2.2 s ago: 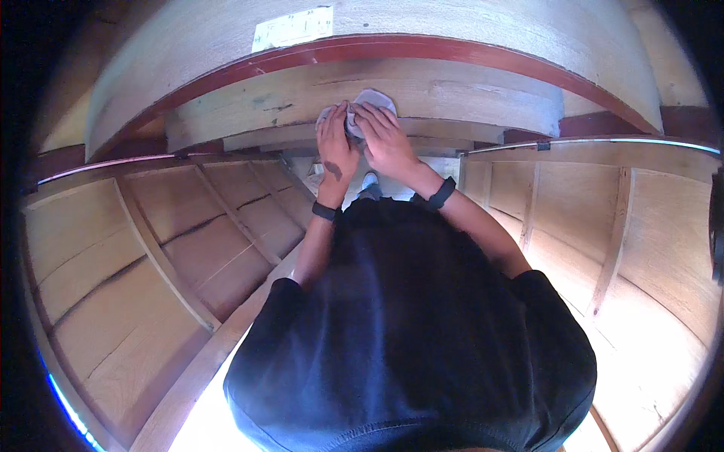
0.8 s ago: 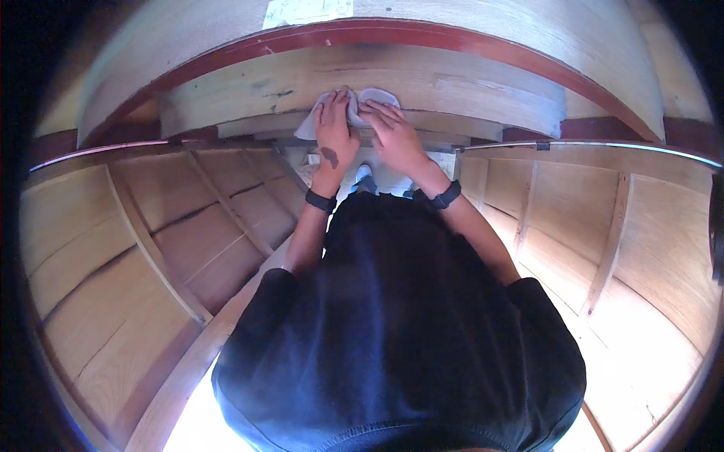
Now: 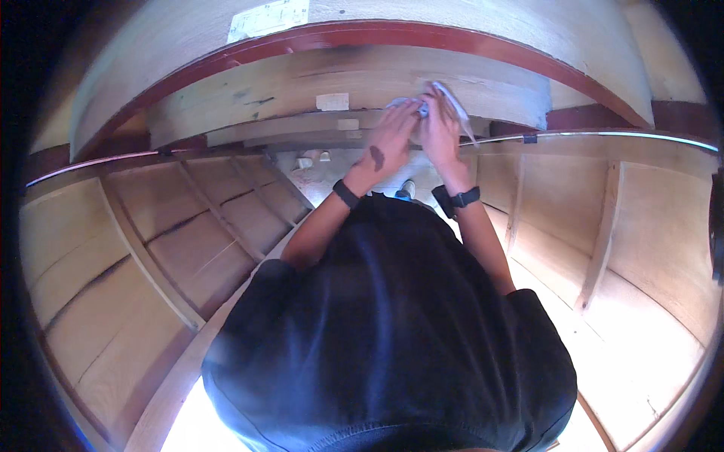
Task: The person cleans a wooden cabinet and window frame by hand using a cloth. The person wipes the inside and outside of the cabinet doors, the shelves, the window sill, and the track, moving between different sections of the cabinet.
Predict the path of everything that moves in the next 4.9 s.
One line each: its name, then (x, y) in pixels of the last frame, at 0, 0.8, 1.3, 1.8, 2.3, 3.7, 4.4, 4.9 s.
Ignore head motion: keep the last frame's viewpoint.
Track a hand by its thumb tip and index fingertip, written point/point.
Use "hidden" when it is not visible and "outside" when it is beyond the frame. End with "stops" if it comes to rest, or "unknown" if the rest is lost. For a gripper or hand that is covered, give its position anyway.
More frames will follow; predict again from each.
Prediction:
light gray cleaning cloth: (427, 107) (425, 108) (419, 106) (329, 109) (473, 110) (430, 104) (388, 101) (447, 108)
left hand: (402, 139)/(419, 115) (403, 128)/(421, 96) (389, 128)/(407, 98) (326, 121)/(318, 89) (448, 135)/(472, 108) (407, 136)/(421, 108) (376, 114)/(380, 83) (422, 139)/(443, 112)
right hand: (425, 115)/(424, 97) (454, 123)/(450, 97) (437, 121)/(437, 95) (351, 132)/(335, 104) (488, 112)/(496, 91) (433, 115)/(435, 90) (406, 124)/(398, 98) (453, 115)/(459, 91)

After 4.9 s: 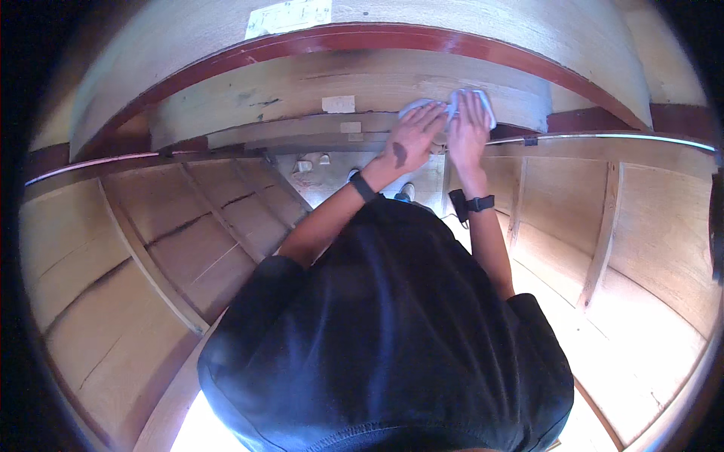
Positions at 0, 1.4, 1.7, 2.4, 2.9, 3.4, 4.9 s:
light gray cleaning cloth: (449, 111) (406, 99) (409, 79) (419, 89) (421, 100) (414, 115) (454, 103)
left hand: (425, 141)/(446, 114) (369, 72)/(378, 53) (365, 111)/(372, 91) (375, 92)/(366, 79) (374, 123)/(374, 99) (370, 68)/(360, 52) (432, 125)/(448, 108)
right hand: (455, 117)/(461, 94) (460, 74)/(459, 55) (417, 124)/(418, 104) (466, 103)/(467, 88) (449, 126)/(450, 121) (472, 67)/(467, 52) (466, 125)/(464, 104)

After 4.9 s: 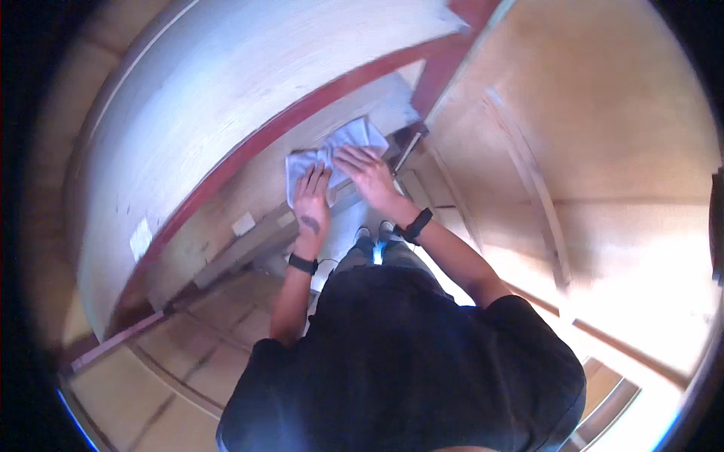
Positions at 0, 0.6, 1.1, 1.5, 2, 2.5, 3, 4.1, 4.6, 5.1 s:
light gray cleaning cloth: (330, 158) (515, 194) (556, 242) (560, 272) (523, 152) (494, 172) (514, 265) (468, 229) (450, 240) (372, 373)
left hand: (326, 188)/(329, 165) (497, 219)/(522, 220) (540, 244)/(556, 242) (554, 301)/(562, 294) (514, 163)/(523, 148) (471, 177)/(489, 167) (502, 270)/(521, 273) (455, 234)/(467, 232) (440, 247)/(448, 231) (412, 366)/(418, 370)
right hand: (352, 168)/(338, 153) (513, 244)/(521, 221) (549, 279)/(556, 265) (549, 318)/(560, 306) (511, 175)/(518, 164) (479, 202)/(485, 190) (509, 291)/(517, 279) (463, 247)/(467, 236) (459, 230)/(452, 224) (408, 328)/(404, 343)

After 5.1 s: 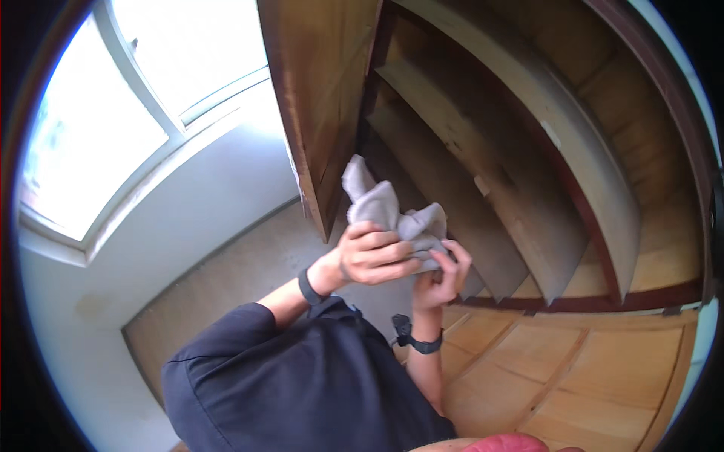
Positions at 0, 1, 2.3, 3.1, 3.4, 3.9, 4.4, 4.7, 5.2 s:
light gray cleaning cloth: (396, 217) (256, 118) (286, 75) (277, 77) (303, 62) (364, 39) (365, 35) (359, 46) (392, 55)
left hand: (399, 261)/(408, 261) (270, 136)/(271, 123) (281, 100)/(283, 87) (275, 97)/(271, 90) (306, 82)/(301, 71) (367, 58)/(365, 50) (365, 56)/(364, 47) (359, 62)/(358, 59) (386, 71)/(386, 68)
right hand: (433, 261)/(430, 251) (269, 115)/(280, 112) (281, 72)/(288, 79) (274, 78)/(275, 76) (309, 65)/(310, 61) (367, 41)/(370, 46) (363, 36)/(368, 45) (356, 50)/(363, 52) (387, 60)/(397, 61)

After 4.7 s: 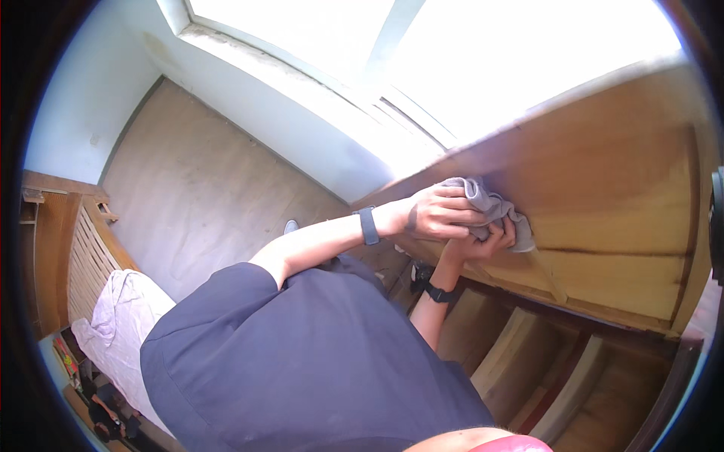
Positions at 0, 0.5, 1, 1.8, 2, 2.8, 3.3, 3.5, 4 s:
light gray cleaning cloth: (489, 210) (514, 252) (534, 244) (565, 180) (575, 201) (451, 162) (391, 79) (390, 98) (357, 120)
left hand: (456, 228)/(457, 225) (480, 258)/(485, 255) (502, 245)/(508, 248) (532, 167)/(539, 167) (530, 189)/(531, 185) (414, 141)/(439, 137) (338, 67)/(348, 62) (333, 100)/(353, 85) (318, 123)/(331, 108)
right hand: (479, 209)/(484, 220) (503, 247)/(508, 261) (506, 228)/(521, 236) (535, 130)/(549, 149) (551, 161)/(539, 176) (432, 161)/(434, 140) (379, 94)/(370, 66) (379, 102)/(368, 83) (338, 133)/(332, 111)

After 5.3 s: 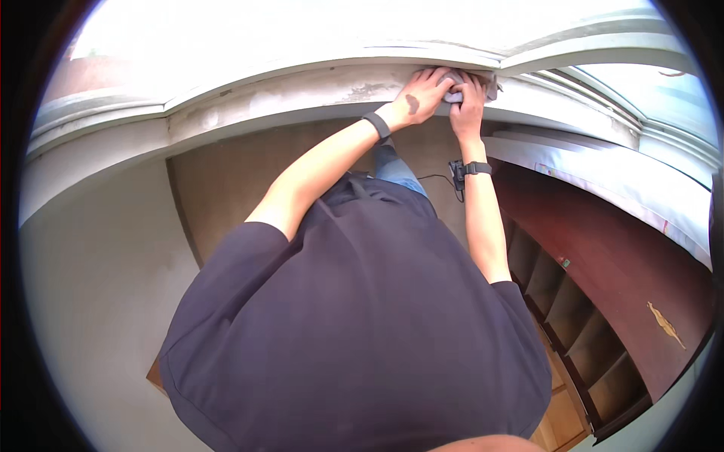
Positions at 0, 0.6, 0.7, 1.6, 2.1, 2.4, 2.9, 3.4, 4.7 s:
light gray cleaning cloth: (463, 86) (351, 83) (325, 82) (213, 110) (227, 112) (236, 91) (420, 52) (426, 57) (399, 62)
left hand: (438, 98)/(453, 84) (327, 101)/(331, 83) (306, 102)/(307, 84) (214, 138)/(203, 131) (232, 136)/(223, 128) (240, 109)/(233, 99) (406, 60)/(419, 40) (344, 43)/outside (388, 66)/(395, 46)
right hand: (458, 97)/(454, 89) (349, 94)/(341, 90) (325, 95)/(316, 91) (211, 125)/(205, 125) (231, 128)/(227, 130) (248, 101)/(240, 106) (430, 59)/(423, 55) (441, 59)/(438, 53) unknown

